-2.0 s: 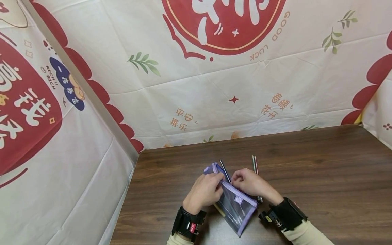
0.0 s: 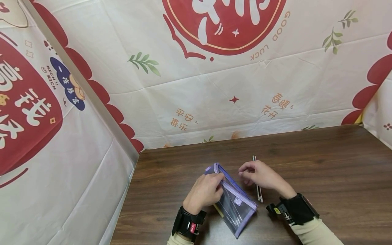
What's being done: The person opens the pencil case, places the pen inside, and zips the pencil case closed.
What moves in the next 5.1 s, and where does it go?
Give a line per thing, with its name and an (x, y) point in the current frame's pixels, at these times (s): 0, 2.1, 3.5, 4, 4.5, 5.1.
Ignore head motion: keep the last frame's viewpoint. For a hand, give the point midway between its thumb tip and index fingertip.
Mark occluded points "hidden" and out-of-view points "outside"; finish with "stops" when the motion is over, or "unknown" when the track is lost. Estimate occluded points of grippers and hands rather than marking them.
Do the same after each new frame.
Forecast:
right hand: (246, 174) (266, 176) (266, 175) (266, 172) (265, 171) (264, 169)

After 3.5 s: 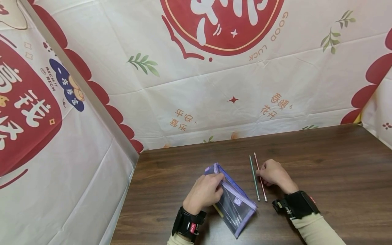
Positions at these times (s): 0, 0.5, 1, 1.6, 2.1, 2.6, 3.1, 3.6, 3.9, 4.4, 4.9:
red pencil: (260, 177) (260, 174) (259, 172) (257, 171) (256, 169) (254, 168) (253, 168) (246, 170) (243, 171) (239, 172) (237, 174)
right hand: (265, 174) (266, 172) (265, 171) (263, 169) (262, 167) (260, 166) (259, 165) (253, 168) (250, 170) (246, 173) (244, 176)

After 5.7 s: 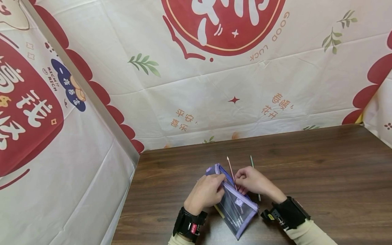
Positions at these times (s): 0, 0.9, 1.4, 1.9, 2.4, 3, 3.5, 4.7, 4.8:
right hand: (241, 182) (240, 189) (242, 183) (254, 176) (259, 177) stops

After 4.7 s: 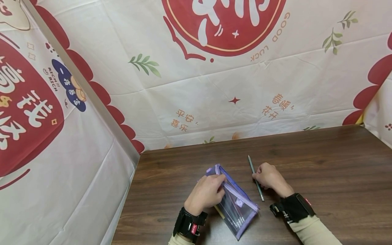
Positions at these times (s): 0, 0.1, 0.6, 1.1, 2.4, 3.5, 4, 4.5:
green pencil: (256, 178) (256, 178) (256, 178) (256, 177) (253, 172) (247, 171) (244, 172) (241, 173)
right hand: (262, 178) (262, 177) (262, 177) (262, 177) (259, 172) (254, 171) (251, 173) (248, 175)

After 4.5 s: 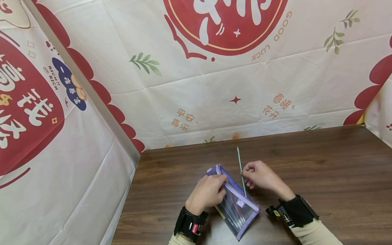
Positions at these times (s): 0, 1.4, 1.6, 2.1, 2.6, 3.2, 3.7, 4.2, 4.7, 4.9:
green pencil: (242, 173) (234, 184) (233, 184) (233, 186) (233, 186) hidden hidden hidden hidden hidden
right hand: (249, 174) (244, 188) (244, 188) (243, 189) (244, 190) (244, 190) (245, 192) (245, 192) (244, 190) (243, 188)

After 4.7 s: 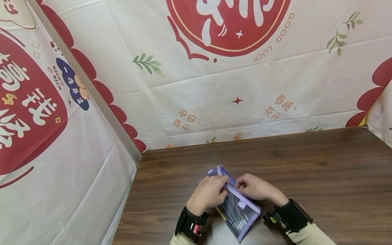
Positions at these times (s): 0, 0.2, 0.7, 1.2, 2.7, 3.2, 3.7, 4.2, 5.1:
clear purple-trimmed pencil case: (233, 203) (233, 202) (231, 193) (225, 181) (229, 174) (230, 174) (230, 174) (231, 176) (234, 177)
left hand: (230, 189) (230, 188) (228, 181) (225, 173) (245, 174) (257, 166) (262, 167) (260, 168) (257, 170)
right hand: (245, 191) (245, 189) (254, 176) (261, 179) (262, 172) (263, 173) (263, 175) stops

